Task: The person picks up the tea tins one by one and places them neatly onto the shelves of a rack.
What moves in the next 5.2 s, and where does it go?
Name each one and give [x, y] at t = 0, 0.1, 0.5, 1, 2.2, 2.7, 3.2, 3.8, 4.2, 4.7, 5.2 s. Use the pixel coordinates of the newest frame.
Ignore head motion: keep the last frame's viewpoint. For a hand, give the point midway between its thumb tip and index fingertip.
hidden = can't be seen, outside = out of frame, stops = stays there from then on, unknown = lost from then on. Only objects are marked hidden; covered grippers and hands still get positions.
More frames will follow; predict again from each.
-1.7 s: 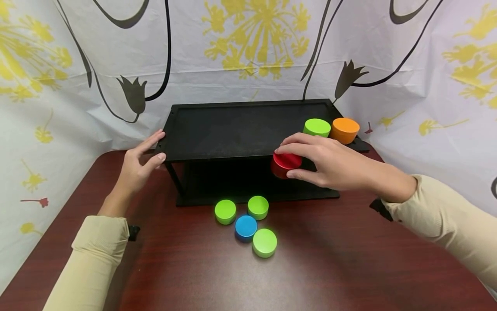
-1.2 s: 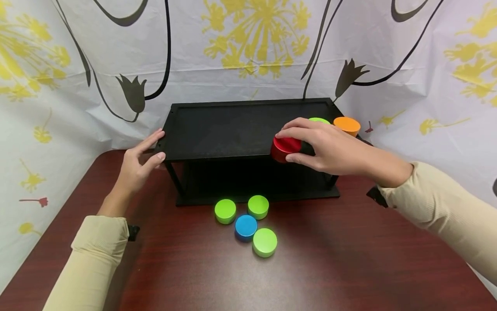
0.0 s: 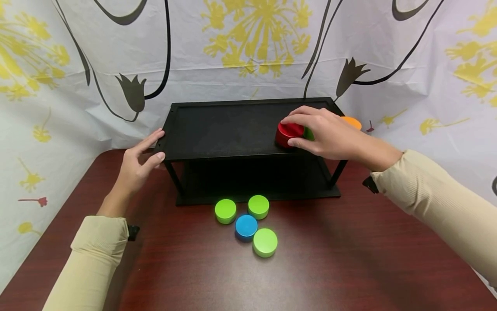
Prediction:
right hand: [290, 134] [290, 134] [290, 132] [291, 132] [293, 150] [290, 171] [284, 189] [277, 215] [273, 232] [271, 240] [268, 246]

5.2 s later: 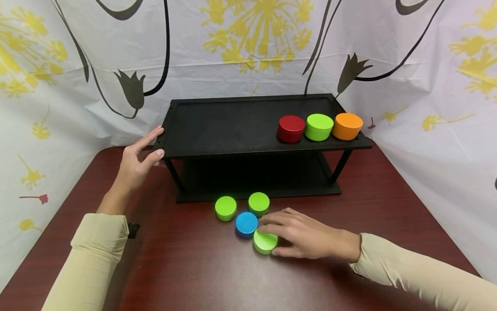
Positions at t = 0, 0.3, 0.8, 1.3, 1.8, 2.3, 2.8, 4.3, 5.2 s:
green tea tin: [266, 240] [266, 240] [266, 241] [266, 239] [267, 230] [265, 212] [264, 202] [258, 158] [262, 139]
right hand: [268, 243] [266, 244] [266, 244] [267, 243] [268, 234] [267, 215] [266, 206] [259, 162] [263, 139]

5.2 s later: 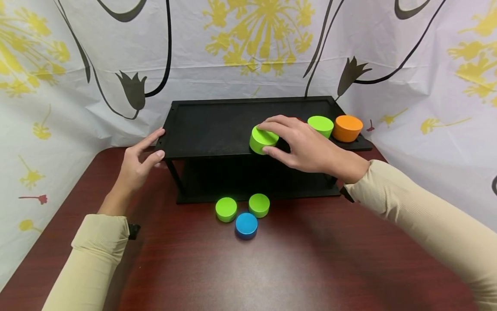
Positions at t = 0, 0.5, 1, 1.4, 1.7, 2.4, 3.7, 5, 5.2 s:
right hand: [265, 140] [266, 133] [265, 133] [264, 133] [264, 133] [270, 136] [265, 192] [261, 209] [260, 209]

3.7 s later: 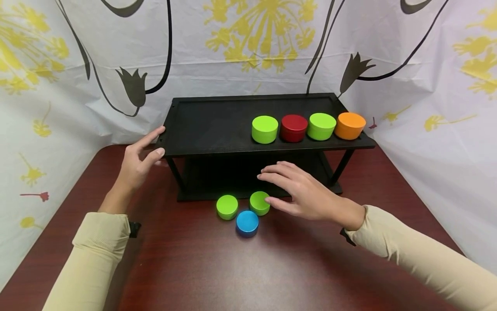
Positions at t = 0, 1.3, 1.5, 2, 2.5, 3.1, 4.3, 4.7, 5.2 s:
green tea tin: [259, 203] [259, 203] [259, 203] [259, 203] [260, 203] [260, 202] [251, 199] [246, 196] [239, 193]
right hand: [266, 190] [262, 207] [261, 207] [260, 208] [260, 207] [260, 207] [252, 203] unknown

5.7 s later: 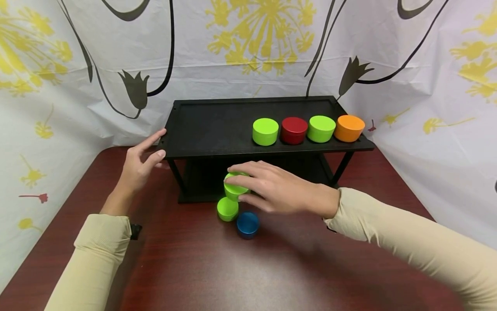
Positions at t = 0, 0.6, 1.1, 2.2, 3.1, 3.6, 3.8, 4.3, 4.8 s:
green tea tin: [237, 187] [231, 177] [227, 168] [231, 140] [235, 134] stops
right hand: [237, 192] [231, 181] [227, 173] [230, 140] [234, 134] [233, 133] [234, 134] [233, 131] [234, 140]

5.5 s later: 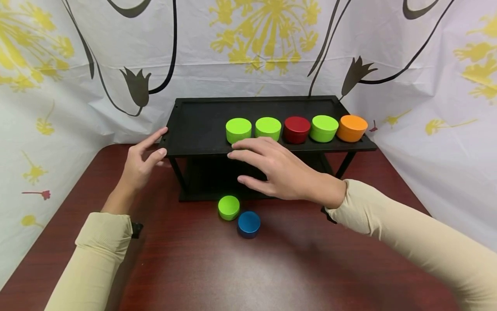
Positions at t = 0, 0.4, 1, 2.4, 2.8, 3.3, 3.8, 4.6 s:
blue tea tin: [249, 225] [249, 225] [249, 225] [248, 224] [249, 224] [247, 225] [241, 221] [228, 207]
right hand: [238, 169] [242, 184] [243, 205] [246, 231] [247, 231] [245, 232] [240, 229] [227, 214]

